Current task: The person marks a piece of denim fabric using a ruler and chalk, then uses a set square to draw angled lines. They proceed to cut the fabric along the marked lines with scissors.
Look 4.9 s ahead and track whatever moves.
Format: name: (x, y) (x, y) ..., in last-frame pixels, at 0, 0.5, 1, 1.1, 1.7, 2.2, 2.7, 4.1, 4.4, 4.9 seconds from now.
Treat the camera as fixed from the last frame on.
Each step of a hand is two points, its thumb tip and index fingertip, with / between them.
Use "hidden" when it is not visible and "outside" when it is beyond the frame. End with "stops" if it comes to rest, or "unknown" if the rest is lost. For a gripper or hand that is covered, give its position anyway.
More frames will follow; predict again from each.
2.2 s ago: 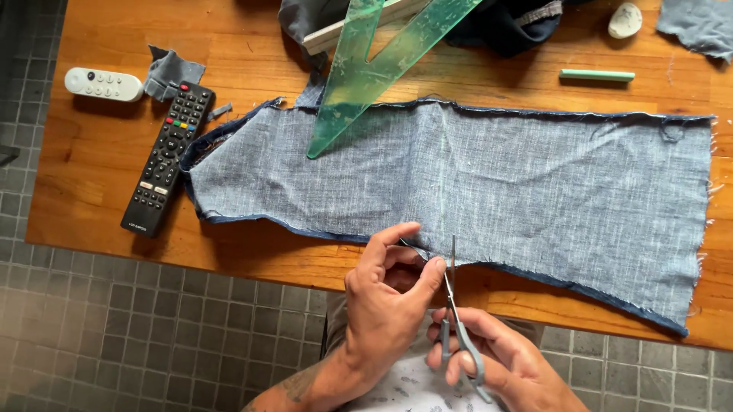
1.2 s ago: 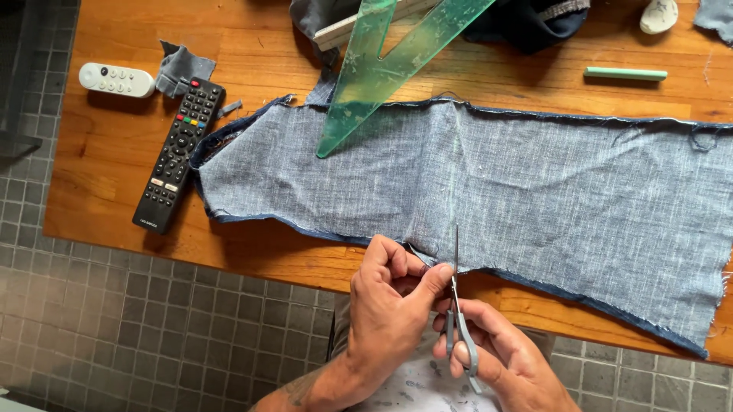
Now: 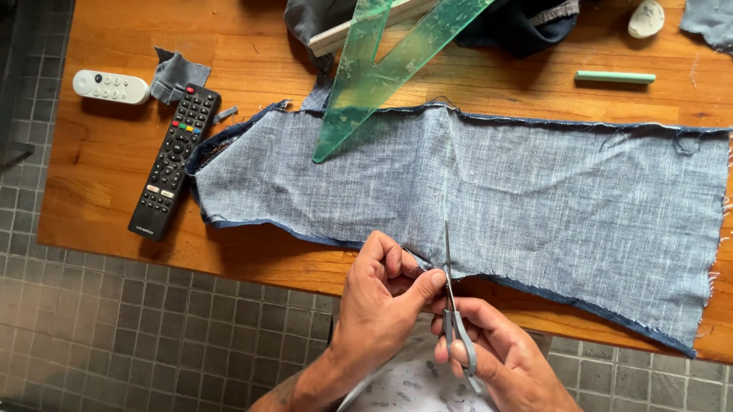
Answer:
grey-handled scissors: (450, 303) (452, 299) (454, 293) (455, 293) (457, 290) (464, 298) (467, 296) (464, 283) (469, 278) (470, 275)
left hand: (441, 272)/(395, 273) (442, 278)/(431, 256) (442, 277)/(435, 255) (443, 277)/(436, 256) (440, 280)/(442, 255) (432, 286)/(440, 281) (430, 243)/(430, 272) (445, 254)/(486, 270) (447, 260)/(491, 276) (446, 265)/(469, 299)
right hand: (453, 345)/(435, 307) (455, 344)/(438, 305) (458, 335)/(441, 302) (458, 338)/(442, 299) (461, 337)/(443, 295) (476, 350)/(446, 308) (478, 352)/(449, 313) (470, 335)/(451, 291) (474, 331)/(452, 299) (481, 327)/(454, 290)

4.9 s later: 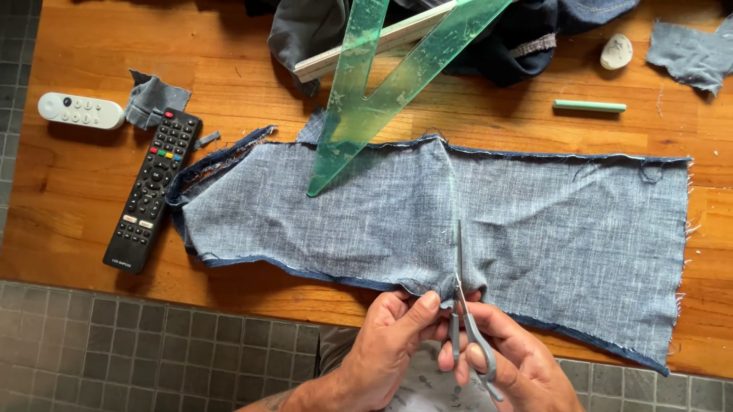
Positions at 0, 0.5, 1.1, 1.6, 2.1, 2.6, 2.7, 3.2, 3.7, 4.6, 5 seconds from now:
grey-handled scissors: (462, 300) (463, 292) (465, 283) (467, 275) (466, 268) (467, 260) (466, 258) (466, 252) (466, 247) stops
left hand: (439, 295)/(463, 327) (436, 301)/(462, 323) (435, 304)/(460, 325) (436, 310)/(458, 336) (434, 310)/(456, 338) (433, 314)/(462, 314) (433, 315)/(464, 316) (432, 316)/(463, 313) (432, 320)/(464, 309) (427, 320)/(459, 300) (406, 265)/(377, 270)
right hand: (475, 355)/(446, 314) (478, 346)/(450, 309) (484, 337)/(454, 299) (488, 331)/(455, 293) (486, 320)/(459, 284) (481, 310)/(458, 278) (480, 311)/(455, 278) (480, 308)/(458, 270) (481, 302)/(458, 266) (484, 288)/(453, 256) (479, 293)/(456, 251)

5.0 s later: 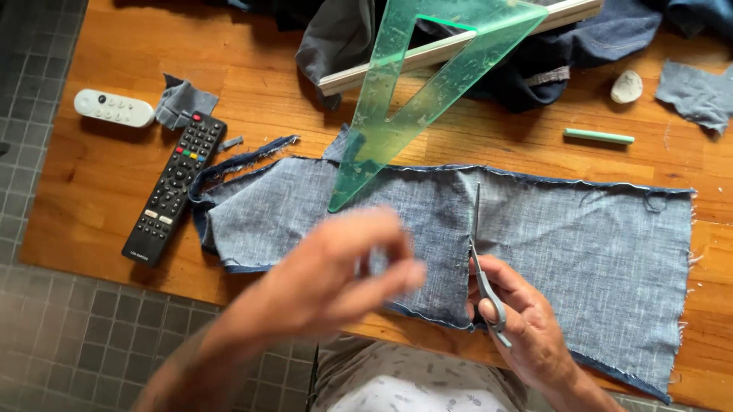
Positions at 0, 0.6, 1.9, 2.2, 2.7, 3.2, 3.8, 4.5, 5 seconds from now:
grey-handled scissors: (475, 256) (476, 260) (484, 281) (481, 276) (482, 273) (484, 269) (485, 267) (489, 264) (491, 256)
long blue denim piece: (449, 247) (451, 243) (448, 252) (445, 255) (442, 254) (443, 255) (446, 258) stops
left hand: (422, 272)/(392, 275) (470, 163)/(460, 179) (456, 232)/(501, 200) (464, 244)/(499, 212) (461, 240)/(501, 205) (459, 243)/(502, 208) (463, 250)/(508, 210) (467, 256)/(512, 209) (468, 265)/(515, 215)
right hand: (486, 308)/(465, 265) (482, 309)/(470, 265) (489, 334)/(465, 277) (485, 328)/(467, 271) (481, 323)/(467, 269) (486, 316)/(466, 268) (485, 316)/(465, 268) (490, 315)/(469, 266) (495, 311)/(475, 263)

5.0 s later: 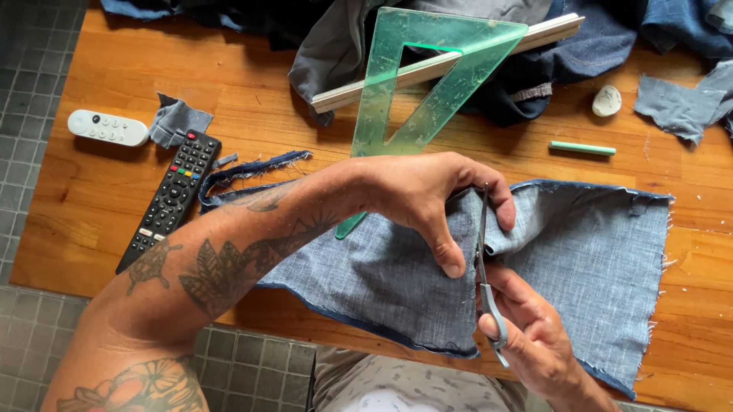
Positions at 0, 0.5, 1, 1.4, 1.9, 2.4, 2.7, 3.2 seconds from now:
grey-handled scissors: (481, 268) (482, 259) (485, 247) (491, 239) (591, 267) (622, 289) (453, 268) (416, 227)
long blue denim piece: (438, 277) (435, 277) (435, 278) (432, 280) (423, 250) (429, 233) (425, 240) (352, 222)
green transparent set square: (421, 112) (421, 112) (421, 112) (421, 112) (444, 92) (431, 106) stops
left hand: (458, 279)/(502, 228) (455, 280)/(501, 232) (456, 280)/(504, 233) (455, 286)/(516, 235) (364, 201)/(429, 122) (368, 163)/(345, 169) (388, 165)/(376, 177) (383, 176)/(371, 186)
right hand: (487, 322)/(466, 274) (485, 313)/(470, 260) (488, 301)/(476, 251) (489, 295)/(481, 245) (596, 295)/(596, 254) (624, 313)/(623, 266) (485, 326)/(430, 281) (433, 276)/(397, 230)

